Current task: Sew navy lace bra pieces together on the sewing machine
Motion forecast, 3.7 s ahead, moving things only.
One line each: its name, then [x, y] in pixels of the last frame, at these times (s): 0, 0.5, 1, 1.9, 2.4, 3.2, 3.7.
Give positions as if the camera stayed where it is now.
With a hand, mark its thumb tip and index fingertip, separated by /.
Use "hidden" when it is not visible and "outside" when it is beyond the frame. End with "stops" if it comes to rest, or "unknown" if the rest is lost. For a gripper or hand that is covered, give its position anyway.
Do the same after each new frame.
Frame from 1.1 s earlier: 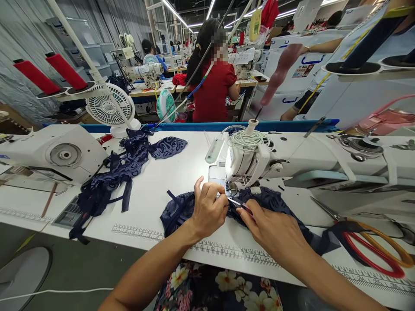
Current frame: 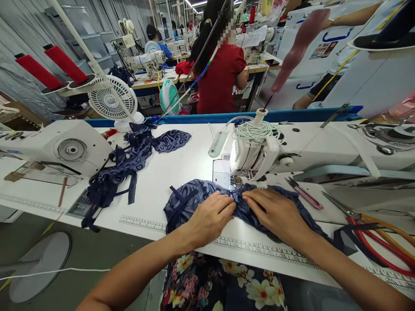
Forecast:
navy lace bra with joined cups: [237, 204] [234, 206] [236, 205] [235, 213] [235, 208] [240, 208] [251, 245]
left hand: [232, 216]/[236, 207] [247, 246]/[242, 213] [233, 204]/[233, 193] [227, 197]/[229, 200] [224, 203]/[229, 203] [209, 236]/[214, 225] [176, 256]/[187, 254]
right hand: [247, 198]/[242, 196] [230, 189]/[239, 196] [243, 194]/[242, 190] [238, 198]/[238, 202] [244, 210]/[237, 205] [290, 264]/[271, 247] [371, 302]/[335, 279]

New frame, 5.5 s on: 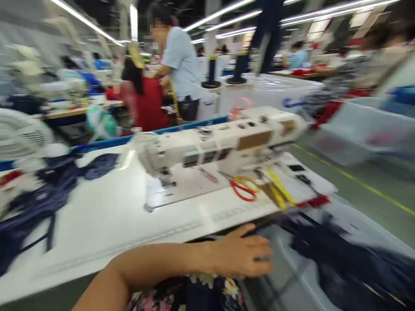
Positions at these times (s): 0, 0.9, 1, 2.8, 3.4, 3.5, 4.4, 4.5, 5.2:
navy lace cup piece: [99, 165] [100, 162] [105, 165] [126, 188] [131, 180] [131, 181] [130, 181] [128, 180] [125, 178]
left hand: [256, 271]/[267, 266] [116, 161]/[114, 159] [117, 163]/[115, 161] [150, 196]/[155, 192] [155, 190]/[159, 187] [154, 190]/[158, 186] [148, 190]/[155, 189] [147, 188]/[153, 186] [156, 191]/[152, 192]

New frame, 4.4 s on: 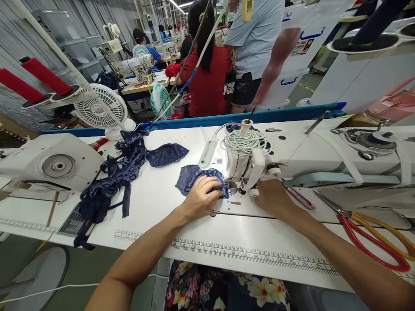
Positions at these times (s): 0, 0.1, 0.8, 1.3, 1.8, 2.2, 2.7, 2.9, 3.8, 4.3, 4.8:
left hand: [215, 195]/[222, 196] [215, 193]/[222, 193] [229, 203]/[222, 201] [225, 196]/[222, 203] [218, 189]/[218, 195] [223, 193]/[223, 196] [222, 194]/[220, 198] [221, 193]/[220, 198] [223, 198]/[226, 198] [220, 197]/[225, 197] [221, 200]/[225, 198]
right hand: [250, 185]/[253, 183] [254, 189]/[253, 193] [228, 193]/[228, 198] [228, 200]/[225, 196] [240, 199]/[229, 194] [240, 203]/[228, 199] [244, 201]/[233, 197] [243, 200]/[231, 195] [245, 199]/[236, 201] unknown

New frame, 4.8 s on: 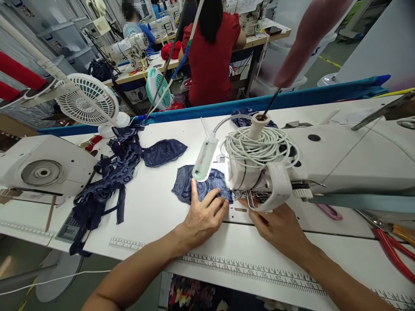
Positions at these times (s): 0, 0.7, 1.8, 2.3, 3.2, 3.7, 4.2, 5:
navy lace cup piece: [200, 186] [198, 178] [198, 177] [198, 177] [197, 177] [197, 176] [197, 178] [185, 224]
left hand: [222, 208]/[227, 205] [211, 199]/[227, 192] [211, 195]/[227, 190] [207, 198]/[227, 192] [210, 198]/[227, 191] [207, 200]/[227, 190] [216, 193]/[222, 190] [200, 234]/[203, 239]
right hand: [255, 206]/[242, 203] [253, 206]/[242, 198] [258, 204]/[253, 206] [263, 203]/[255, 200] [261, 202]/[255, 202] [262, 201]/[257, 203] [254, 202]/[252, 205] [215, 235]/[199, 228]

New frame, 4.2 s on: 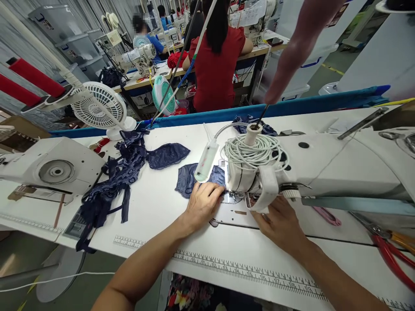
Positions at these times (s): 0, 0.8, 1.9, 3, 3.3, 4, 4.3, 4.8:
navy lace cup piece: [199, 180] [187, 222] [183, 244] [198, 223] [187, 219] [184, 217] [182, 217] hidden
navy lace cup piece: [167, 155] [167, 155] [167, 155] [179, 240] [196, 248] [199, 252] [195, 256] [188, 244]
left hand: [218, 195]/[223, 192] [201, 232]/[204, 238] [175, 230]/[176, 234] [184, 225]/[187, 230] [200, 236]/[200, 242] [203, 234]/[202, 240] [191, 236]/[193, 238] [201, 213]/[203, 217]
right hand: [254, 204]/[251, 208] [215, 234]/[200, 226] [180, 227]/[184, 231] [215, 226]/[216, 231] [210, 233]/[210, 237] [208, 238]/[209, 238] [198, 244]/[197, 248] [210, 233]/[215, 240]

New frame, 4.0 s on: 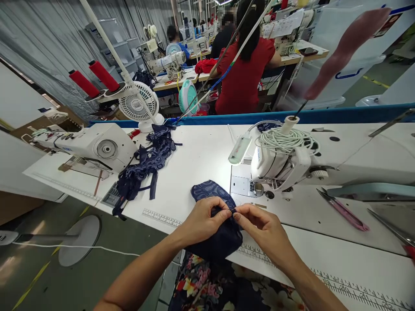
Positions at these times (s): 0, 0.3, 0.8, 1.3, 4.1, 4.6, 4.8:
navy lace cup piece: [216, 238] [211, 241] [205, 229] [223, 232] [223, 228] [225, 224] [225, 223]
left hand: [230, 211]/[229, 216] [218, 213]/[219, 215] [227, 195]/[229, 200] [247, 194]/[249, 197] [248, 191]/[247, 192] [247, 187]/[245, 188] [247, 185]/[245, 186]
right hand: [235, 215]/[234, 217] [226, 218]/[224, 221] [235, 213]/[239, 221] [255, 195]/[250, 199] [259, 211]/[249, 199] [261, 213]/[252, 207] [264, 213]/[256, 207]

